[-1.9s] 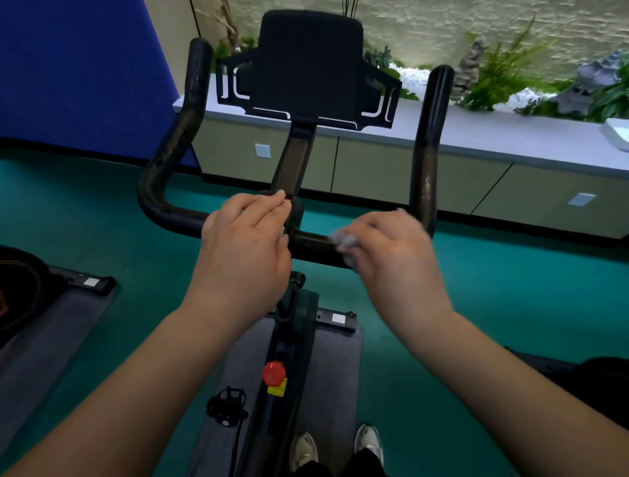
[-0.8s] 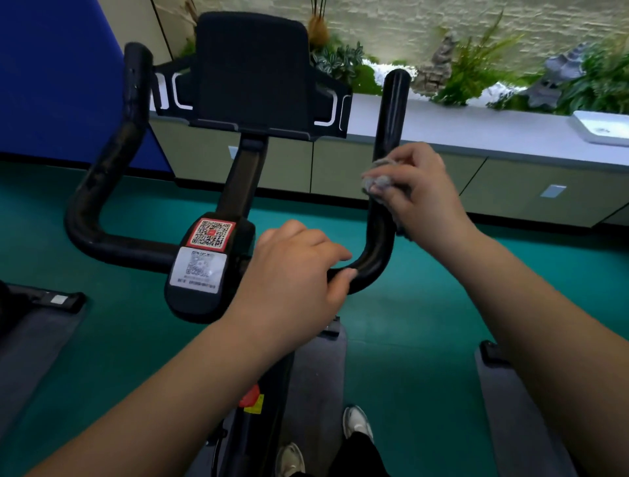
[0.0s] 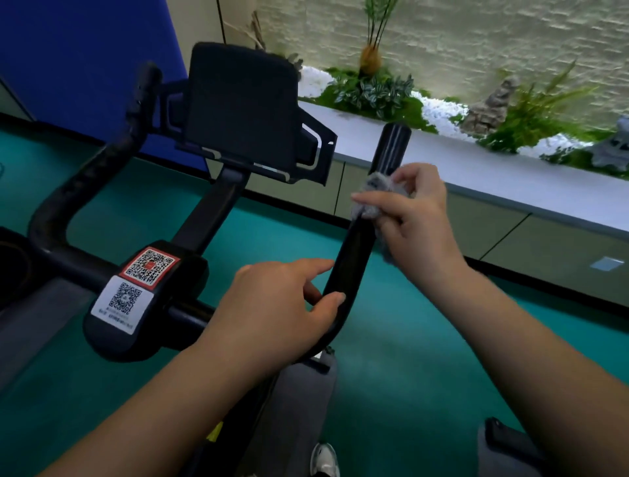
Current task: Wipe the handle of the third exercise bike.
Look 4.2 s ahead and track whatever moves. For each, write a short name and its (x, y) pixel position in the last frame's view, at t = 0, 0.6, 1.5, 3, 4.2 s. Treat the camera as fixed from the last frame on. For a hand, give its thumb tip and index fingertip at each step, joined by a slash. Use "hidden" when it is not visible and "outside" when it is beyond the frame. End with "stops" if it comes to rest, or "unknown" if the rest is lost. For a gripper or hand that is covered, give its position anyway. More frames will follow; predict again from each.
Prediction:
gray cleaning cloth: (376, 193) (390, 141) (379, 171) (315, 274) (232, 316)
left hand: (348, 288)/(341, 243) (355, 275)/(347, 238) (355, 273)/(349, 237) (285, 293)/(291, 270) (145, 302)/(168, 289)
right hand: (373, 211)/(356, 200) (394, 133)/(382, 125) (368, 165)/(357, 165) (281, 263)/(322, 265) (179, 324)/(229, 304)

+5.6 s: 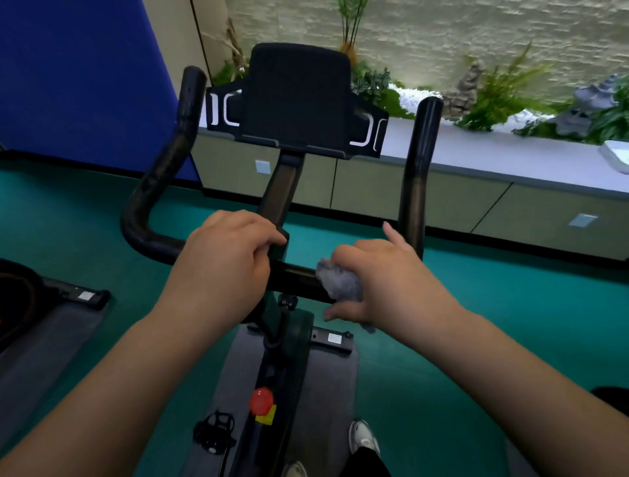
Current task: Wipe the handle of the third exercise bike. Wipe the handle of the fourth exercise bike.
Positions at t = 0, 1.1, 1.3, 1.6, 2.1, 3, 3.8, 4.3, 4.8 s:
gray cleaning cloth: (340, 282) (497, 243) (550, 240) (600, 245) (552, 197) (422, 92) (290, 78) (209, 68) (125, 87)
left hand: (258, 245)/(279, 241) (391, 249)/(397, 234) (502, 261)/(500, 240) (521, 262)/(510, 244) (495, 216)/(485, 199) (396, 119)/(384, 111) (283, 100)/(268, 96) (210, 90)/(192, 87) (145, 119)/(125, 121)
right hand: (320, 317)/(332, 268) (473, 226)/(484, 219) (527, 224)/(541, 216) (580, 232)/(583, 233) (542, 191)/(543, 194) (415, 89)/(414, 91) (282, 76)/(282, 77) (201, 68)/(201, 67) (117, 90)/(114, 88)

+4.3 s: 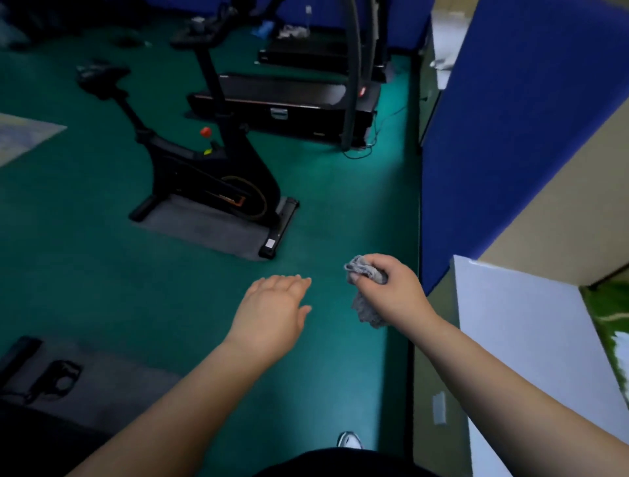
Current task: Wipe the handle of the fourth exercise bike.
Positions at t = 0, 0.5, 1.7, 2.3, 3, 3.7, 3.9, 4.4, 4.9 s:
gray cleaning cloth: (366, 288) (286, 193) (74, 147) outside outside outside outside outside outside
left hand: (309, 303)/(309, 271) (241, 232)/(235, 214) (68, 187)/(39, 186) outside outside outside outside outside outside
right hand: (352, 274)/(350, 274) (274, 188)/(272, 185) (57, 151)/(56, 145) outside outside outside outside outside outside

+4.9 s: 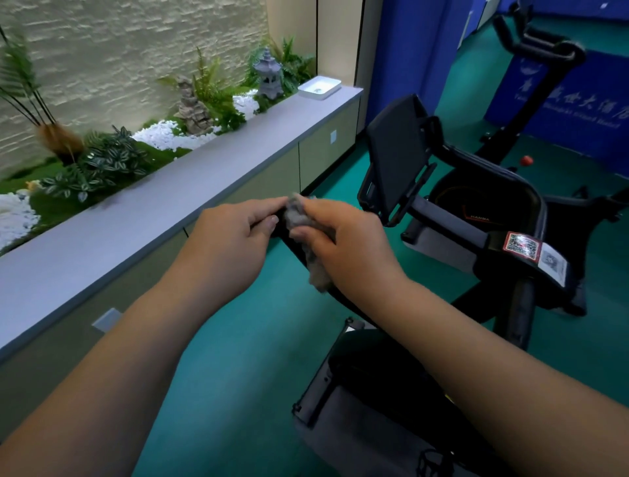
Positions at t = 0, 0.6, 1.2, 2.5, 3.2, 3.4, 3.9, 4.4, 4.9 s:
gray cleaning cloth: (308, 234) (317, 248) (347, 283) (417, 329) (361, 295) (387, 317) (452, 349) (510, 335) (517, 312)
left hand: (270, 214)/(295, 201) (292, 219)/(300, 195) (301, 212)/(303, 204) (305, 210)/(306, 214) (305, 212)/(315, 215) (306, 213)/(316, 216) (401, 315)/(398, 307) (453, 326)/(434, 327) (447, 319)/(428, 326)
right hand: (295, 231)/(290, 199) (306, 249)/(300, 230) (344, 285)/(333, 260) (410, 324)/(402, 297) (365, 309)/(362, 290) (390, 328)/(381, 304) (454, 354)/(449, 328) (508, 333)/(498, 317) (513, 322)/(501, 305)

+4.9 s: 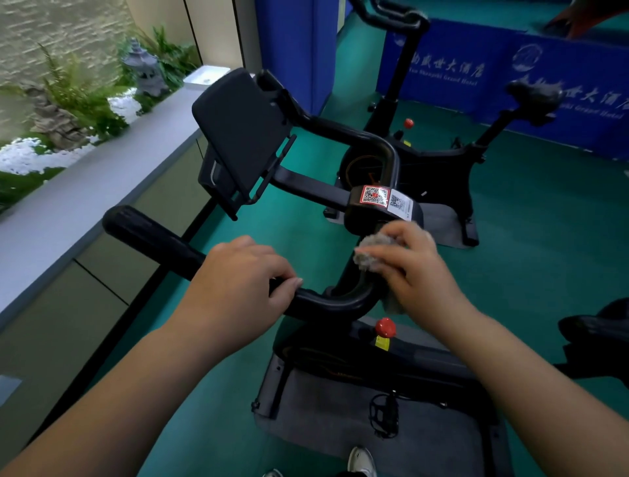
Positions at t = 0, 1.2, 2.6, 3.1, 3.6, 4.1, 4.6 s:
gray cleaning cloth: (374, 254) (354, 237) (200, 279) (151, 236) (145, 242) (157, 333) (182, 319)
left hand: (300, 276)/(293, 288) (295, 276)/(292, 289) (135, 222)/(148, 205) (81, 218)/(111, 197) (92, 221)/(115, 202) (95, 222)/(111, 192) (104, 229)/(113, 199)
right hand: (373, 263)/(361, 251) (352, 237)/(342, 232) (183, 237)/(192, 262) (146, 243)/(141, 216) (137, 253)/(136, 217) (140, 302)/(136, 291) (190, 277)/(165, 291)

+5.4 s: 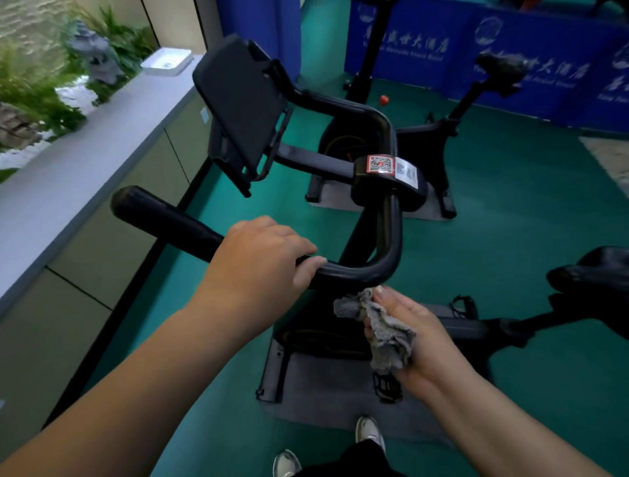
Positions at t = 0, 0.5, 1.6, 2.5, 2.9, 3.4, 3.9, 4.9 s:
gray cleaning cloth: (381, 329) (418, 277) (418, 253) (383, 219) (348, 268) (206, 237) (247, 254) outside
left hand: (322, 256)/(308, 265) (338, 242)/(314, 271) (336, 244)/(315, 272) (301, 236)/(297, 246) (191, 193)/(195, 189) (127, 189)/(142, 174) (142, 207)/(139, 174) outside
right hand: (374, 294)/(359, 290) (406, 246)/(394, 240) (407, 231)/(418, 235) (381, 220)/(377, 205) (337, 267)/(336, 247) (195, 235)/(201, 208) (248, 274)/(240, 249) outside/(175, 473)

